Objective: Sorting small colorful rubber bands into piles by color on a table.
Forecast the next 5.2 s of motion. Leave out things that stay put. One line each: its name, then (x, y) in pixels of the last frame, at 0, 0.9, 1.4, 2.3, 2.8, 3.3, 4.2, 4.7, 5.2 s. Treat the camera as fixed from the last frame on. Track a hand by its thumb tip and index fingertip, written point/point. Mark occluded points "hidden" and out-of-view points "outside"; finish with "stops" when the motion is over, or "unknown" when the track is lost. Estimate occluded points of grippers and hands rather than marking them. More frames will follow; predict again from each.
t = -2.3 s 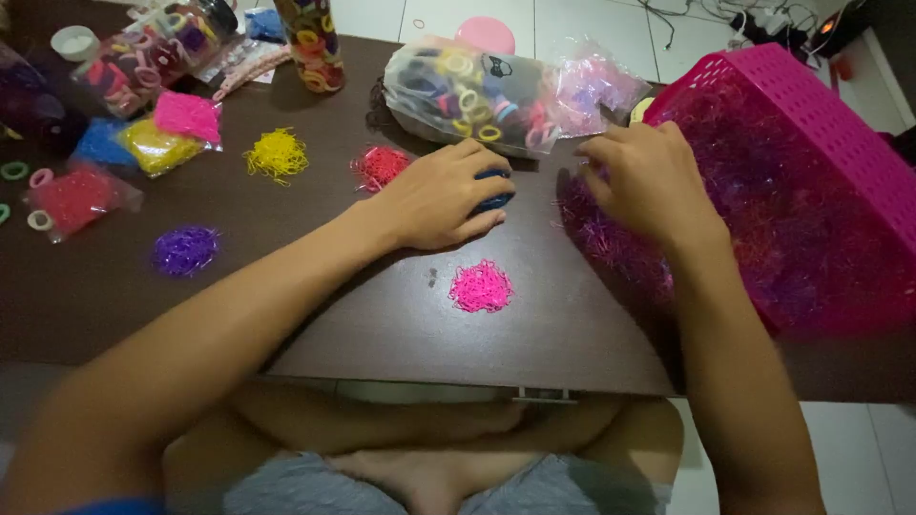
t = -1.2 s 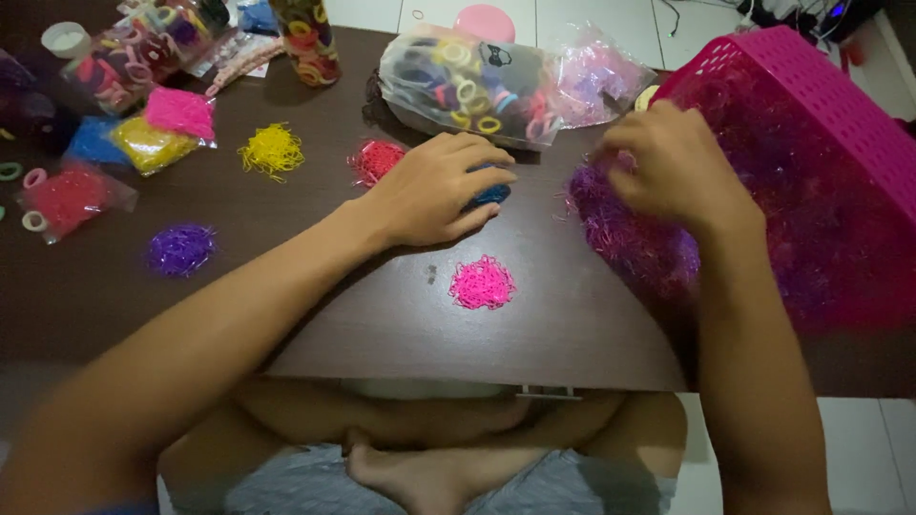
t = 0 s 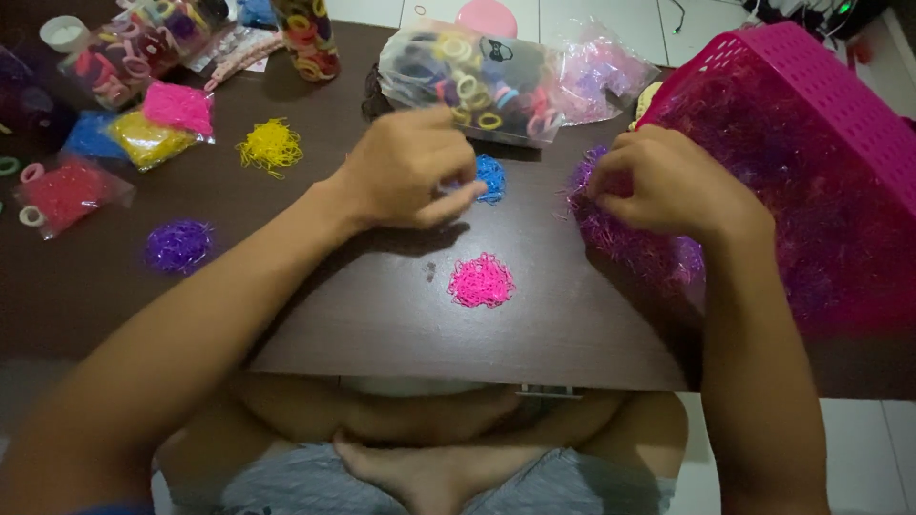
left hand: (476, 180)/(455, 181) (483, 214)/(476, 200) (469, 205)/(462, 192) (479, 213)/(492, 203) (473, 182)/(469, 175) (460, 191)/(443, 185) (445, 192)/(438, 181) (453, 192)/(442, 183) (455, 187)/(449, 176)
right hand: (613, 204)/(602, 194) (591, 196)/(595, 187) (591, 194)/(589, 189) (591, 200)/(590, 192) (588, 198)/(589, 186) (596, 191)/(598, 182) (596, 199)/(603, 187) (601, 202)/(602, 189) (575, 220)/(577, 205)

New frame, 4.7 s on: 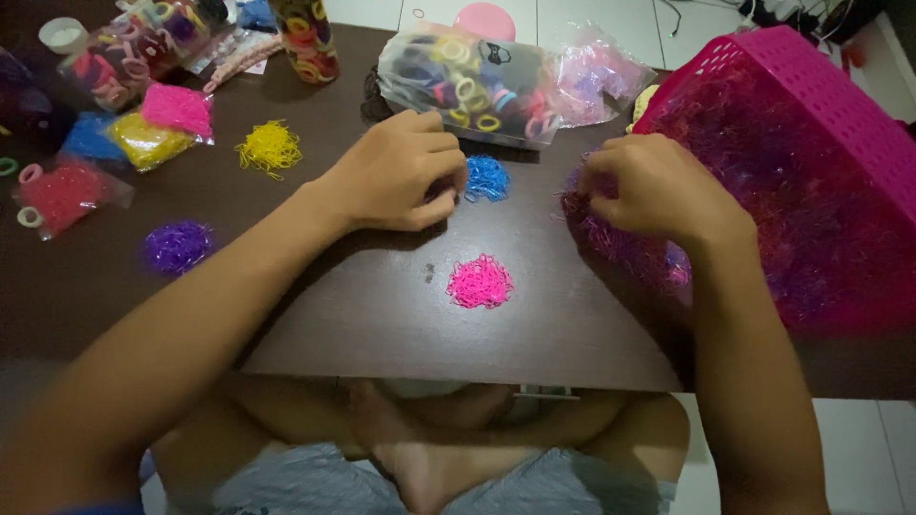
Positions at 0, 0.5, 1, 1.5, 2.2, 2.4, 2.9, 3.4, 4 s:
small purple rubber band: hidden hidden hidden hidden hidden hidden hidden (573, 171) (508, 171)
left hand: (454, 194)/(442, 185) (455, 189)/(450, 178) (458, 189)/(458, 177) (460, 198)/(456, 181) (491, 246)/(486, 220) (483, 204)/(473, 187) (476, 191)/(456, 174) (486, 203)/(469, 184) (504, 174)/(493, 170)
right hand: (599, 205)/(601, 192) (574, 222)/(576, 208) (558, 237)/(580, 226) (535, 219)/(536, 208) (604, 161)/(594, 153) (621, 158)/(613, 149) (580, 184)/(582, 171) (584, 177)/(588, 168) (514, 173)/(515, 169)

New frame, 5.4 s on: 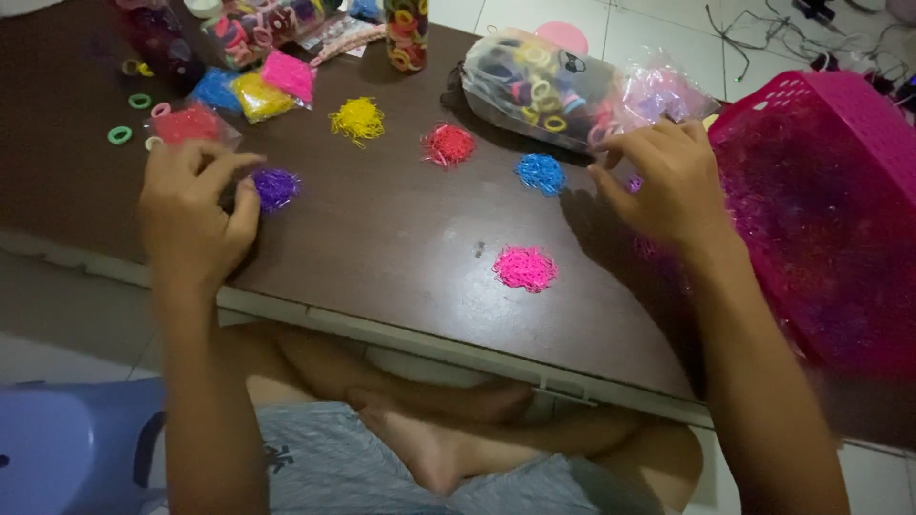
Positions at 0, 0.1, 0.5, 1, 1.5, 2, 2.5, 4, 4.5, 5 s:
left hand: (242, 184)/(254, 160) (280, 192)/(282, 151) (289, 201)/(294, 185) (298, 184)/(282, 140) (616, 224)/(604, 217) (582, 226)/(566, 229) (571, 242)/(545, 239) stops
right hand: (600, 163)/(601, 154) (608, 153)/(604, 144) (670, 122)/(664, 125) (659, 145)/(659, 145) (647, 173)/(649, 171) (674, 171)/(665, 157) (640, 205)/(634, 184) (667, 179)/(668, 169) (655, 178)/(667, 167) (665, 180)/(665, 174)

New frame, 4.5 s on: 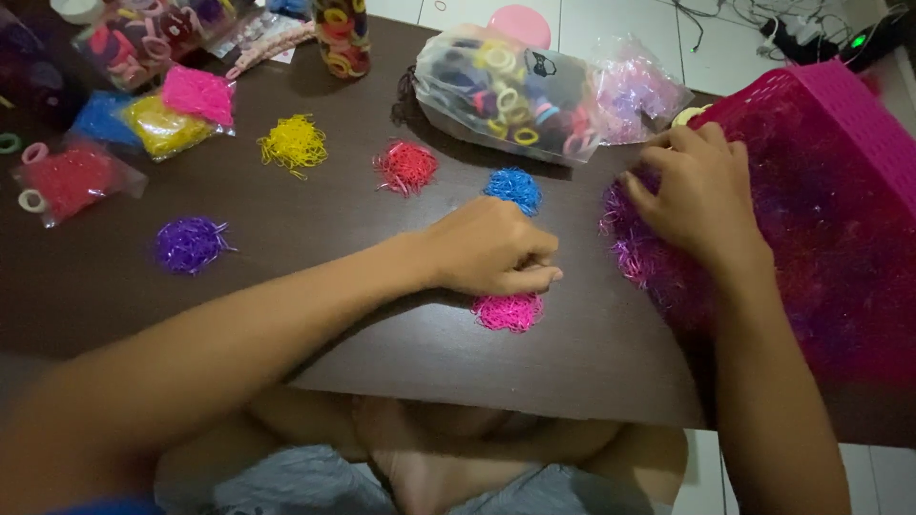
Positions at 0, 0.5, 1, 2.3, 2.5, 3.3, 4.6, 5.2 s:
small yellow rubber band: hidden hidden hidden hidden hidden (612, 216) (577, 220) (567, 221)
left hand: (548, 272)/(523, 273) (549, 274)/(519, 268) (549, 271)/(522, 271) (547, 272)/(518, 273) (548, 273)/(520, 271) (547, 271)/(515, 268) (550, 234)/(564, 218) (559, 217)/(559, 216)
right hand: (627, 182)/(638, 168) (638, 185)/(638, 179) (630, 188)/(629, 177) (640, 187)/(636, 183) (637, 190)/(632, 186) (625, 229)/(626, 213) (582, 225)/(587, 222) (570, 233)/(577, 231)

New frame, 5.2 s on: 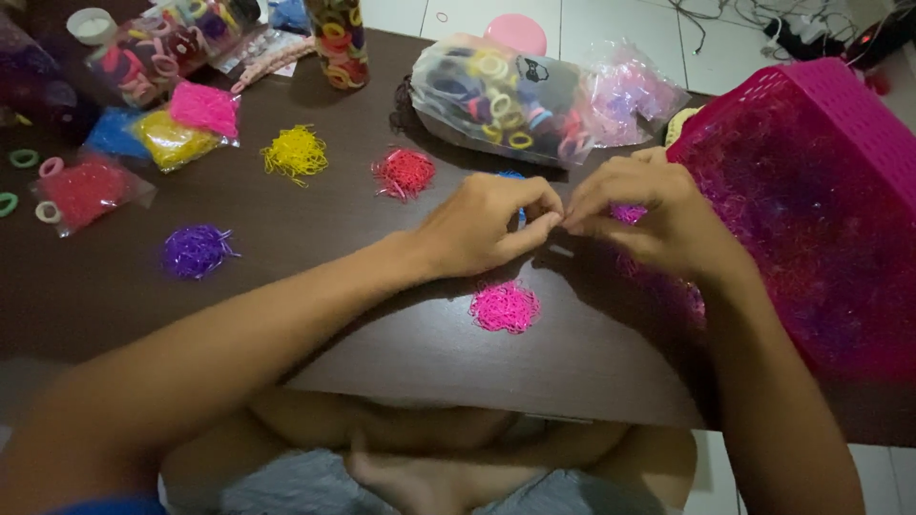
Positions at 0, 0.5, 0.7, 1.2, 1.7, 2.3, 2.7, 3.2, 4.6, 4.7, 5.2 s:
small yellow rubber band: (561, 222) (317, 129) (295, 133) hidden hidden hidden hidden hidden hidden hidden hidden
small red rubber band: hidden hidden hidden hidden hidden (606, 222) (555, 228) (549, 225) (421, 151) hidden hidden
left hand: (552, 218)/(553, 217) (303, 126)/(283, 127) (270, 131)/(250, 122) (497, 234)/(495, 223) (528, 258)/(510, 251) (528, 260)/(513, 252) (536, 243)/(540, 216) (532, 229)/(535, 215) (422, 166)/(408, 128) (440, 153)/(407, 122) (425, 154)/(411, 141)
right hand: (565, 233)/(571, 232) (616, 200)/(609, 197) (626, 198)/(618, 188) (634, 210)/(620, 197) (630, 232)/(621, 229) (614, 234)/(613, 223) (565, 227)/(568, 224) (564, 220)/(565, 219) (607, 181)/(611, 185) (603, 185)/(609, 188) (599, 195)/(606, 195)

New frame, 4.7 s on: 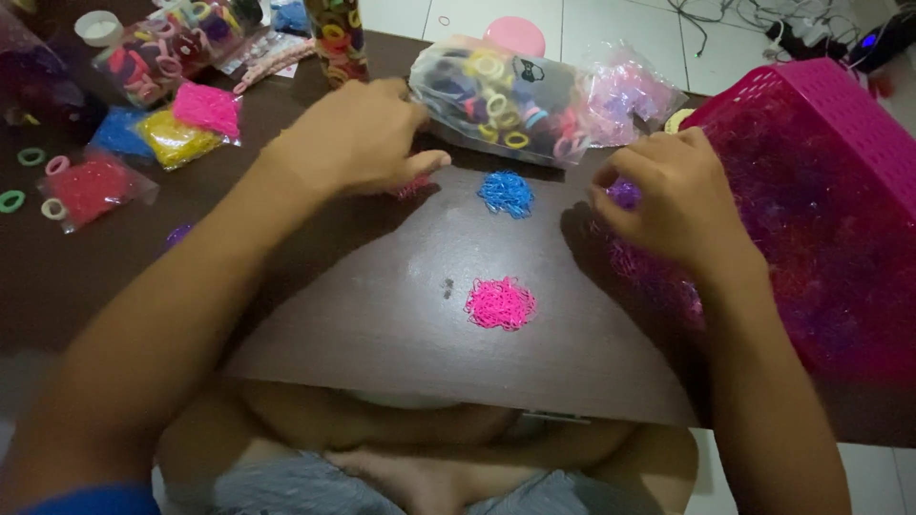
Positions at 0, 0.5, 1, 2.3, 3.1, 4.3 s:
left hand: (442, 154)/(409, 124) (428, 155)/(413, 143) (515, 178)/(498, 174) (495, 210)/(518, 165) (495, 224)/(525, 168) (547, 21)/(510, 20)
right hand: (603, 185)/(609, 188) (599, 196)/(606, 195) (637, 185)/(622, 176) (618, 177)/(604, 174) (626, 197)/(619, 187) (638, 174)/(641, 162)

